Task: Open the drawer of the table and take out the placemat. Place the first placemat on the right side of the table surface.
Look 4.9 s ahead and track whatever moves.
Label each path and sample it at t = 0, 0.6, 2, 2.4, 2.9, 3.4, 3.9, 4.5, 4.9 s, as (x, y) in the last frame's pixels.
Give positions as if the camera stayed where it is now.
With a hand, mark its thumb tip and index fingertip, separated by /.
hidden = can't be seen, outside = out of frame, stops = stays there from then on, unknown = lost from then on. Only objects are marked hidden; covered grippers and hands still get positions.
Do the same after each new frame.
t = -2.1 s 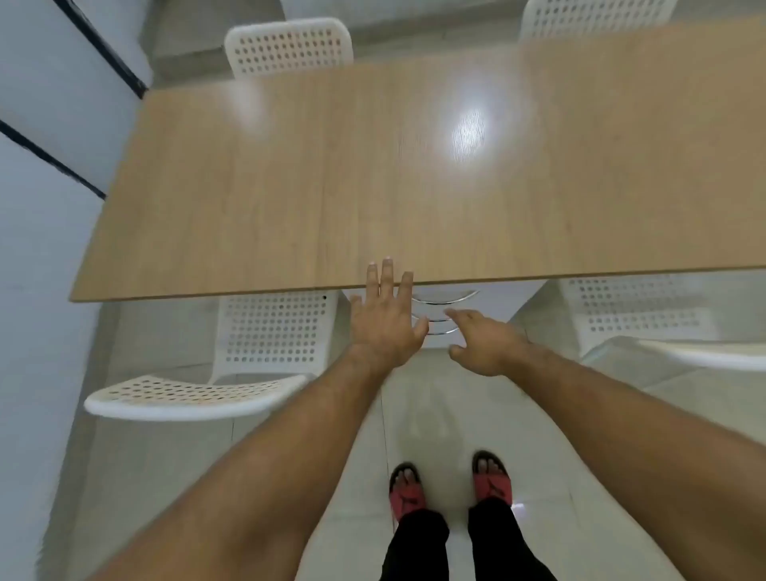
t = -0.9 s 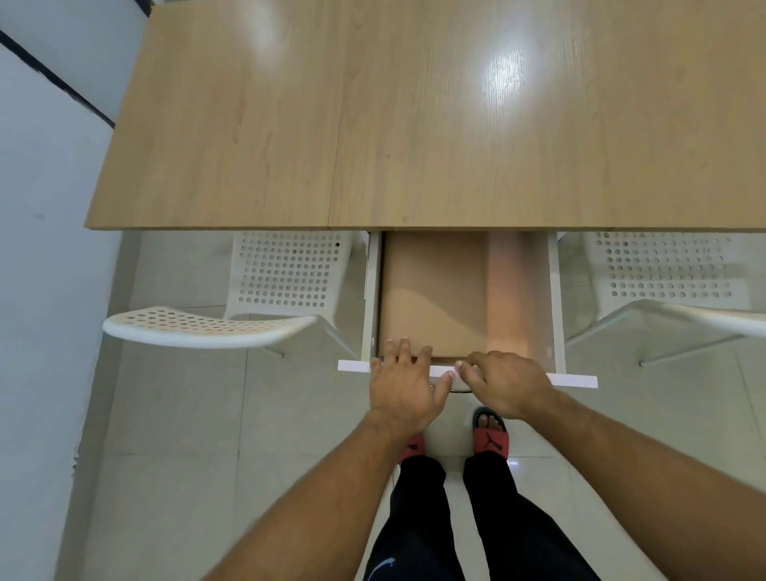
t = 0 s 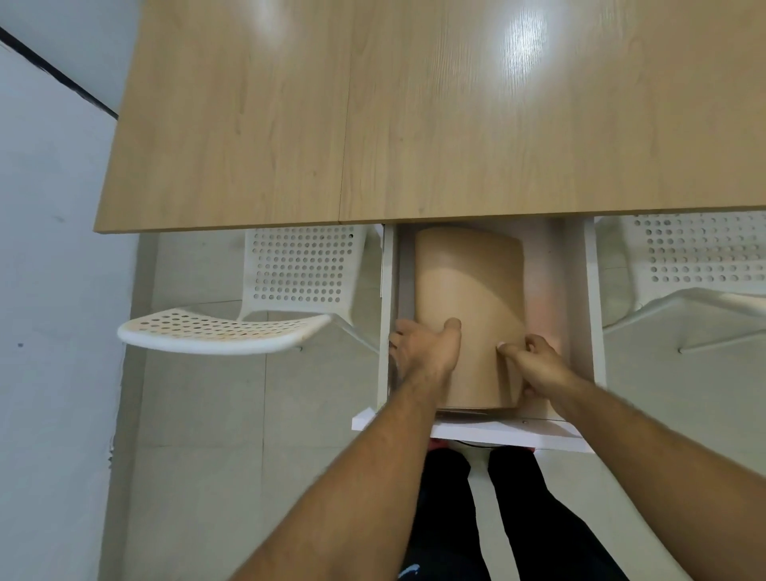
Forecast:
stack of tan placemats: (469, 317) (474, 325) (620, 150) (564, 128) (535, 113) (524, 101) (524, 99) (454, 103) (454, 103)
tan placemat: hidden hidden hidden hidden hidden hidden hidden (558, 41) (568, 67)
left hand: (455, 321)/(408, 325) (452, 348)/(447, 340) (514, 137)/(530, 111) (465, 65)/(475, 71) (510, 157)/(488, 134) (518, 204)/(512, 174) (518, 201)/(512, 195) (541, 161)/(537, 170) (559, 121)/(536, 121)
right hand: (502, 341)/(517, 338) (517, 319)/(517, 334) (658, 142)/(629, 150) (613, 179)/(599, 176) (568, 161)/(569, 155) (583, 171)/(588, 177) (569, 204)/(570, 204) (590, 131)/(562, 150) (605, 133)/(593, 133)

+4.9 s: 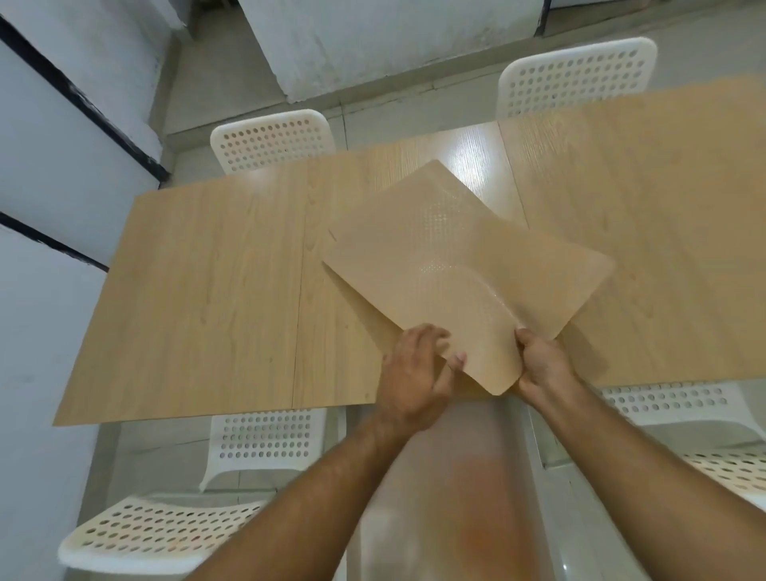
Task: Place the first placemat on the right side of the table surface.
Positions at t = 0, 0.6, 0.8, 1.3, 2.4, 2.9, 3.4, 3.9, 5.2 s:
tan placemat: (467, 287) (446, 317) (439, 331) (596, 342) outside (751, 272) (751, 276) (763, 285) outside
left hand: (460, 350)/(448, 334) (302, 277)/(281, 289) (299, 278)/(295, 280) (425, 267)/(425, 264) (626, 266)/(614, 256) (605, 254)/(582, 245) (725, 312)/(647, 277) (753, 328)/(675, 290) outside
right hand: (510, 330)/(502, 326) (546, 335)/(525, 339) (550, 348)/(529, 353) outside outside outside outside outside outside

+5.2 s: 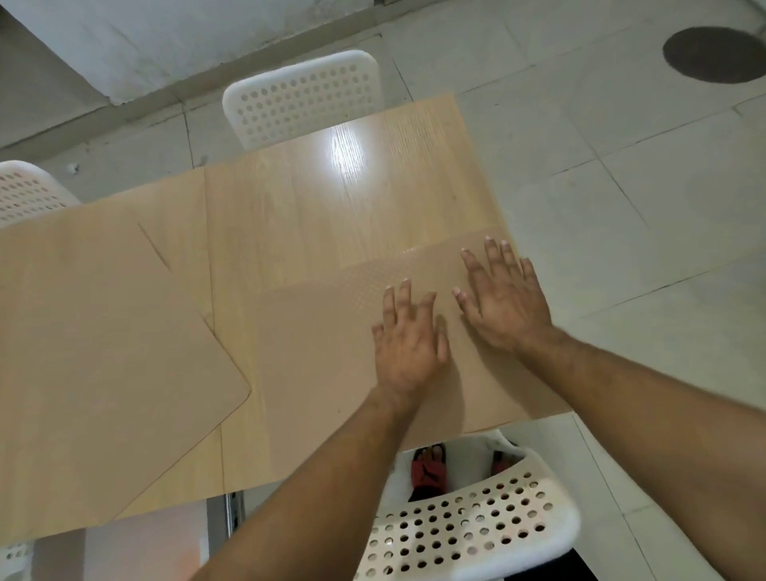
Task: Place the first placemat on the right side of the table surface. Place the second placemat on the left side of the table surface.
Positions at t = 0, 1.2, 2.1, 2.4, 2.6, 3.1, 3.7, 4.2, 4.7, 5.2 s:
left hand: (441, 324)/(427, 293) (361, 379)/(327, 346) (313, 328)/(290, 296) (331, 338)/(319, 305) (332, 330)/(319, 299) (335, 332)/(317, 298) (257, 456)/(222, 423) (94, 547)/(85, 511) (85, 535)/(87, 507) (54, 520)/(72, 505)
right hand: (459, 286)/(470, 246) (479, 355)/(478, 315) (340, 352)/(343, 310) (347, 343)/(343, 307) (339, 327)/(334, 293) (452, 285)/(478, 245) (292, 429)/(293, 380) (135, 530)/(143, 503) (114, 532)/(123, 516) (93, 522)/(110, 533)

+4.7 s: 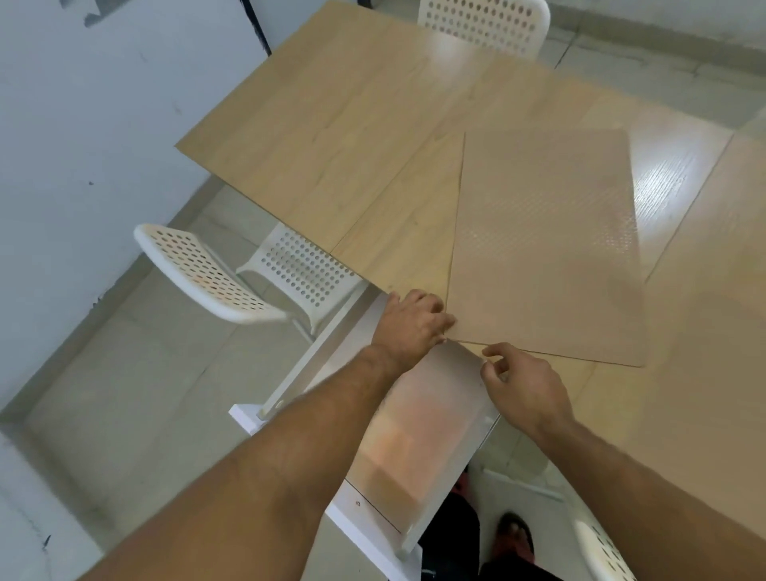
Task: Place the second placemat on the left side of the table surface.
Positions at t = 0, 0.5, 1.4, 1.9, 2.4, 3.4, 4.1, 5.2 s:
tan placemat: (545, 243) (549, 241) (532, 217) (478, 321) (293, 402) (99, 254) (203, 151) (277, 148)
left hand: (445, 335)/(451, 316) (452, 310)/(460, 310) (471, 206)/(451, 187) (338, 274)/(282, 252) (48, 449)/(56, 450) outside (95, 79)/(104, 82) (232, 134)/(242, 98)
right hand: (487, 362)/(483, 352) (488, 343)/(479, 358) (615, 287)/(604, 276) (611, 364)/(584, 355) (415, 368)/(399, 359) (181, 224)/(192, 214) (257, 155)/(269, 152) (258, 148)/(295, 138)

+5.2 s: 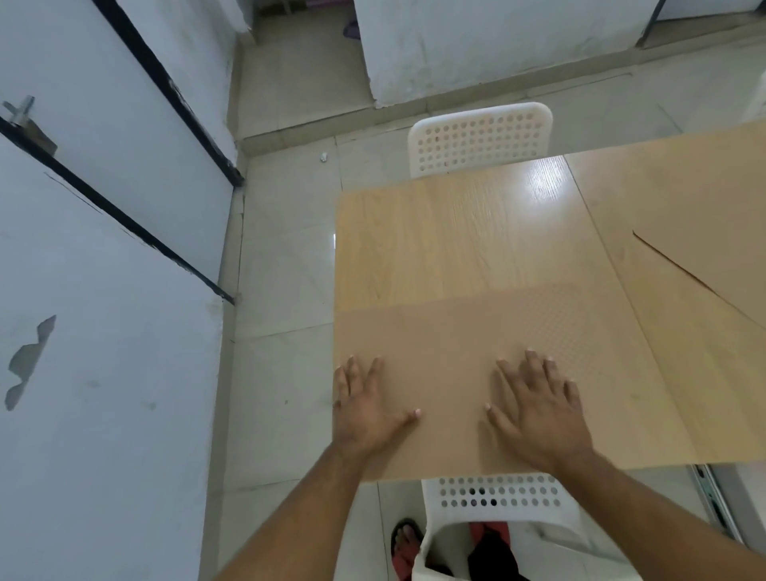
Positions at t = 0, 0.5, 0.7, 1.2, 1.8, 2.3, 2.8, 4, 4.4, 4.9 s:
left hand: (419, 408)/(372, 354) (415, 409)/(369, 352) (415, 410)/(368, 353) (414, 410)/(366, 354) (464, 348)/(438, 317) (519, 336)/(512, 308) (529, 384)/(525, 355) (385, 347)/(368, 320) (406, 346)/(399, 312) (423, 344)/(403, 309)
right hand: (490, 403)/(505, 357) (477, 400)/(498, 354) (477, 400)/(497, 354) (476, 400)/(496, 354) (520, 330)/(538, 297) (529, 317)/(536, 292) (545, 397)/(553, 361) (415, 351)/(419, 320) (416, 349)/(416, 318) (531, 351)/(553, 320)

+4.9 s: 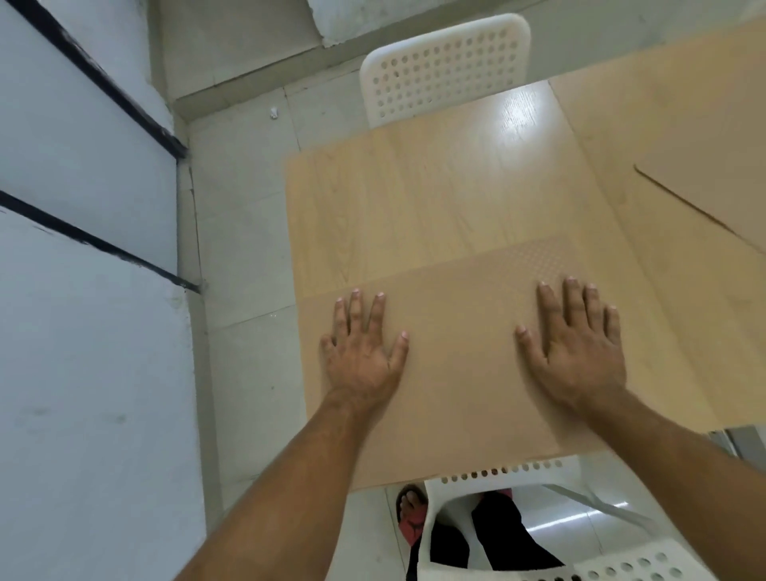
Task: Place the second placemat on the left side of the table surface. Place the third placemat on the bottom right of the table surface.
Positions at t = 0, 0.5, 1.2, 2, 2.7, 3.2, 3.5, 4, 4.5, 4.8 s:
tan placemat: (724, 162) (724, 162) (724, 162) outside outside (751, 252) (623, 274) (339, 366) (205, 319) (182, 252)
left hand: (402, 331)/(375, 292) (542, 396)/(511, 342) outside outside outside outside (548, 260)/(483, 273) (7, 517)/(25, 506) outside outside
right hand: (527, 325)/(549, 285) (600, 418)/(613, 362) outside outside outside outside outside (464, 400)/(451, 380) (228, 290)/(235, 290) (178, 191)/(184, 193)

